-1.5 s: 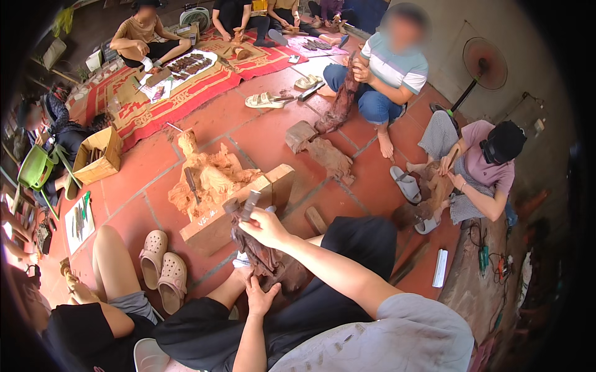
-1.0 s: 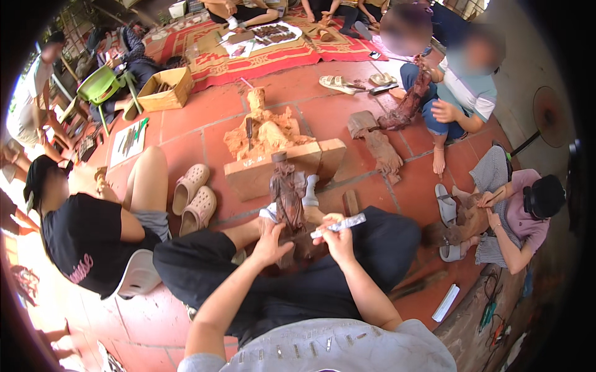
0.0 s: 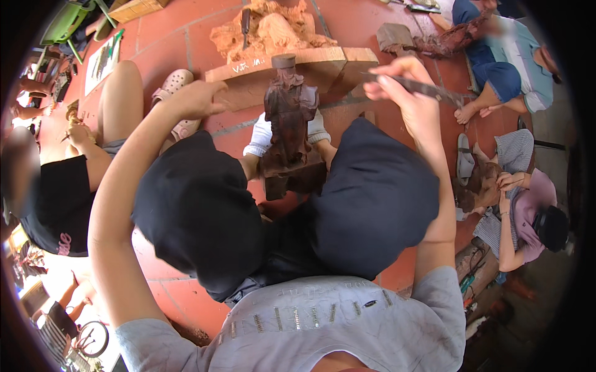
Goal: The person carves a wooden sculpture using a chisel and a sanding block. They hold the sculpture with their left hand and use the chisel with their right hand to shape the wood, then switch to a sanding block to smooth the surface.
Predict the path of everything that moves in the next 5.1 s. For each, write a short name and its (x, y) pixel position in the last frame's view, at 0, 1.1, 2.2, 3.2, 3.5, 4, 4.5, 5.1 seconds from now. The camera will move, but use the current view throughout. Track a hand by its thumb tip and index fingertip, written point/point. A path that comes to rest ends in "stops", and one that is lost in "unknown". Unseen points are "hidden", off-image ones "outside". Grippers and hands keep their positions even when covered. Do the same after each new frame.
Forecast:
dark wooden robed figure sculpture: (291, 121) (292, 131) (293, 135) (293, 134) stops
flat steel chisel: (414, 86) (316, 58) hidden (318, 66) (317, 63) (318, 52) (321, 59) (327, 55)
left hand: (219, 107)/(222, 91) (264, 152)/(261, 154) (270, 152)/(269, 143) (273, 154)/(279, 138) stops
right hand: (384, 76)/(386, 72) (295, 75)/(291, 63) (286, 81)/(287, 77) (298, 78)/(297, 71) (298, 78)/(298, 70) (299, 74)/(300, 70) (299, 77)/(297, 71) (303, 77)/(304, 73)

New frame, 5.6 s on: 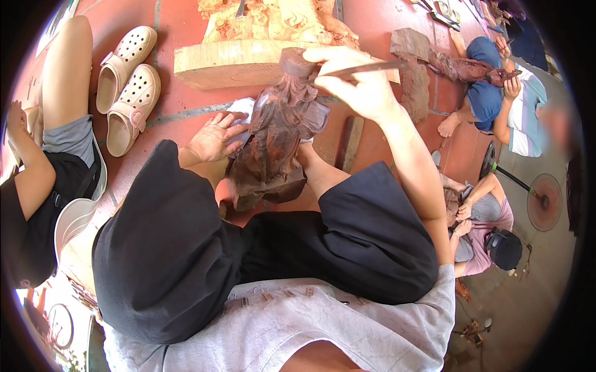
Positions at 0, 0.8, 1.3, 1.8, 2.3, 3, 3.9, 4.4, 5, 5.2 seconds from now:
flat steel chisel: (361, 69) (361, 85) (357, 110) (340, 92) (352, 107) (354, 100) (356, 107) (366, 106) (359, 111) (361, 99)

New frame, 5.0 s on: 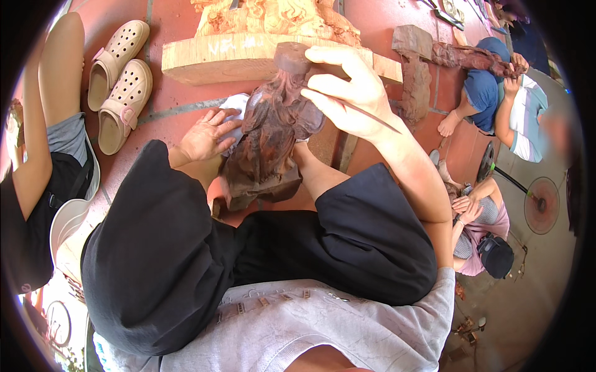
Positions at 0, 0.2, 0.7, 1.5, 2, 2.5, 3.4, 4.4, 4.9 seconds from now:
flat steel chisel: (359, 111) (362, 98) (348, 99) (350, 95) (351, 93) (351, 89) (344, 95) (354, 86) (348, 86)
right hand: (310, 89)/(315, 82) (314, 83)/(317, 76) (309, 86)/(316, 79) (321, 77)/(322, 67) (313, 89)/(322, 80) (313, 85)/(319, 77) (313, 87)/(319, 82) (315, 82)/(322, 75) (313, 88)/(319, 82)

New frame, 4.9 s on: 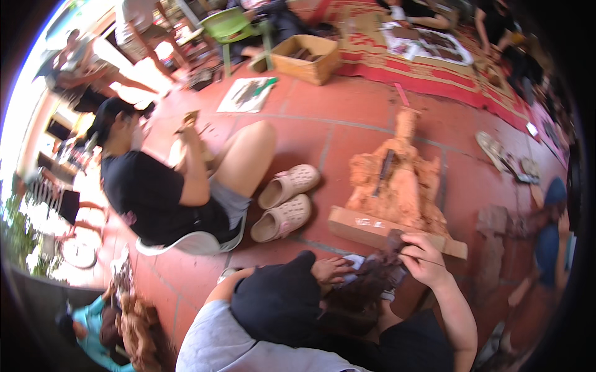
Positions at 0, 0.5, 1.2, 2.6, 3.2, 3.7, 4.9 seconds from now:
flat steel chisel: (421, 259) (416, 258) (426, 252) (419, 259) (423, 257) (422, 253) (402, 259)
left hand: (340, 282)/(354, 270) (338, 284)/(349, 272) (344, 283)/(356, 270) (343, 284)/(355, 272) (344, 285)/(355, 272) (344, 284)/(356, 270) (328, 278)/(339, 269)

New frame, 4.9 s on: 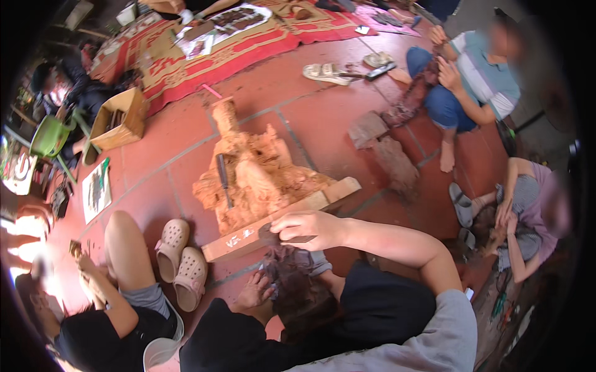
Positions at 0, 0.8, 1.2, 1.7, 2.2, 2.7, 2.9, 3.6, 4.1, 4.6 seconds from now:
dark wooden robed figure sculpture: (292, 284) (290, 279) (293, 283) (293, 283) (293, 283) (288, 274) (292, 260) (302, 245) (296, 247) (299, 250)
flat steel chisel: (298, 239) (316, 260) (404, 281) (447, 364) (398, 274) (450, 359) (460, 332) (343, 236) (331, 228) (340, 231)
left hand: (269, 287)/(270, 273) (263, 288)/(265, 277) (230, 274)/(228, 264) (211, 287)/(208, 251) (283, 338)/(279, 311) (291, 292)/(264, 269) (292, 283)/(261, 262) (300, 291)/(283, 277) unknown
right hand: (289, 244)/(289, 239) (297, 261)/(299, 258) (353, 298)/(344, 290) outside (364, 295)/(359, 295) outside/(407, 366) (421, 344)/(416, 331) (326, 232)/(322, 227) (326, 221)/(320, 218) (345, 224)/(333, 219)

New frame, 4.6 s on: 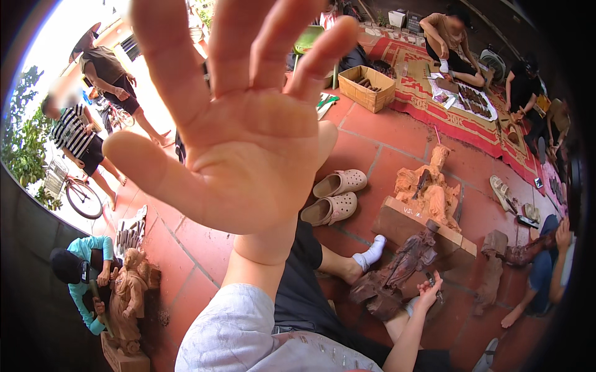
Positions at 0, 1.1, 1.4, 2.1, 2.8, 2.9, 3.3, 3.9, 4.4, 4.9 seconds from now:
flat steel chisel: (433, 283) (427, 296) (428, 276) (433, 276) (430, 272) (436, 268) (435, 267) (438, 264) (428, 269) (439, 267)
left hand: (106, 186)/(105, 48) (375, 298)/(390, 265) (377, 299)/(390, 268) stops
right hand: (442, 280)/(436, 272) (417, 279)/(420, 279) (413, 268)/(418, 269) (419, 268)/(423, 268) (418, 268)/(421, 270) (420, 268)/(423, 269) (419, 267)/(422, 268) (420, 265)/(423, 266) (416, 269)/(420, 268) (421, 266)/(423, 267)

